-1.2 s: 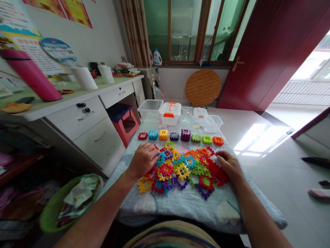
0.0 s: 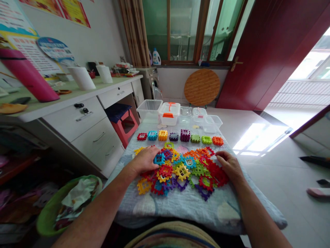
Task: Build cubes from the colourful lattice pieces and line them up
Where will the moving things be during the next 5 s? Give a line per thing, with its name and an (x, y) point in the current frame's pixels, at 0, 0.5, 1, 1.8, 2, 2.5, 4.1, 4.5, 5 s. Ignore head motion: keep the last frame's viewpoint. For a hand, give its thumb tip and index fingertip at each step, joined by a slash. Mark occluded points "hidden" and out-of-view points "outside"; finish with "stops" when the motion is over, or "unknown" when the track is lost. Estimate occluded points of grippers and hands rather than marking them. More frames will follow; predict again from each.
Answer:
light blue lattice piece: (159, 159) (160, 158) (151, 140) (153, 134) (154, 133) hidden (153, 133) stops
light blue lattice window piece: (189, 163) (189, 163) (189, 163) (189, 163) (189, 163) (189, 163) (189, 163) (192, 162) (189, 155)
left hand: (158, 166)/(160, 156) (158, 165)/(161, 156) (151, 147)/(154, 138) unknown

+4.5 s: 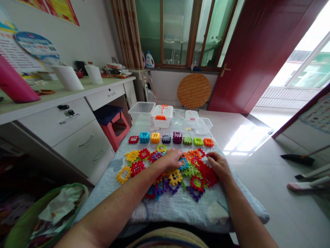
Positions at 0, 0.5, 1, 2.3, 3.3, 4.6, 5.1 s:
light blue lattice window piece: (184, 164) (181, 156) (180, 160) (169, 155) (170, 157) (146, 134) (144, 134)
left hand: (182, 164)/(184, 160) (180, 160)/(182, 158) (175, 161)/(183, 149) (168, 161)/(172, 150) (168, 161)/(175, 151) (142, 139)/(150, 131) (144, 139)/(148, 125)

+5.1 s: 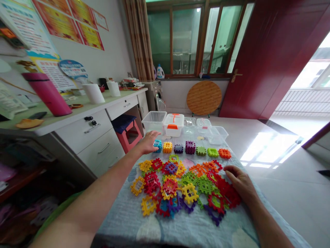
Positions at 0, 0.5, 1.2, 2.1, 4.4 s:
red lattice piece: (152, 179) (152, 179) (157, 172) (151, 178) hidden
left hand: (157, 148)/(161, 135) (156, 167)/(159, 160) (159, 175)/(161, 171) (154, 181)/(155, 178) unknown

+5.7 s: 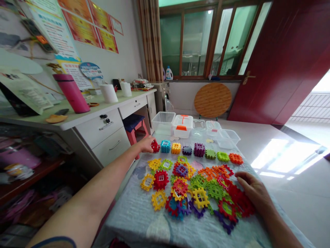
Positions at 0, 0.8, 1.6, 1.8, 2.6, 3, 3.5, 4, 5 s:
red lattice window pieces: (161, 178) (161, 178) (161, 178) (161, 178) (161, 178) (164, 174) (178, 181) (181, 180) (174, 181)
left hand: (151, 152)/(155, 144) (154, 153)/(159, 147) (153, 153)/(158, 148) (153, 153)/(159, 148) (161, 186)/(166, 176) (165, 181)/(169, 167) (184, 187)/(177, 177) (183, 188)/(180, 180) (169, 189)/(180, 175)

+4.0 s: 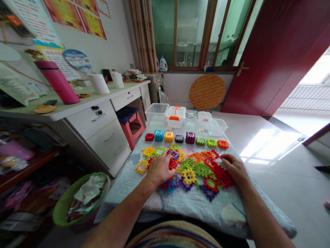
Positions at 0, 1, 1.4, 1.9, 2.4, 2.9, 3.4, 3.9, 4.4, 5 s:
red lattice window pieces: (172, 164) (166, 164) (167, 164) (168, 162) (142, 140) (150, 134) stops
left hand: (174, 169)/(171, 163) (161, 171)/(171, 159) (165, 169)/(172, 159) (166, 169)/(172, 159) (140, 145)/(144, 138) (145, 139)/(151, 134) (147, 140)/(152, 136) (154, 134)/(157, 127) (175, 158)/(175, 149) (172, 157)/(175, 154)

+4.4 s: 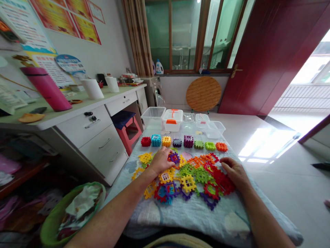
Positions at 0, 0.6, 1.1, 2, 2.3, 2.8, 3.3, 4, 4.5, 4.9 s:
red lattice piece with white window: hidden hidden (151, 170) (154, 165) (154, 164) (158, 162) (163, 163) (165, 163) stops
left hand: (174, 164)/(173, 154) (170, 164)/(173, 160) (152, 179)/(157, 164) (154, 160)/(157, 163) (154, 169)/(157, 158) (160, 168)/(161, 155) (164, 169)/(166, 161) (167, 171)/(168, 156) (168, 171)/(170, 157) (167, 170)/(171, 159)

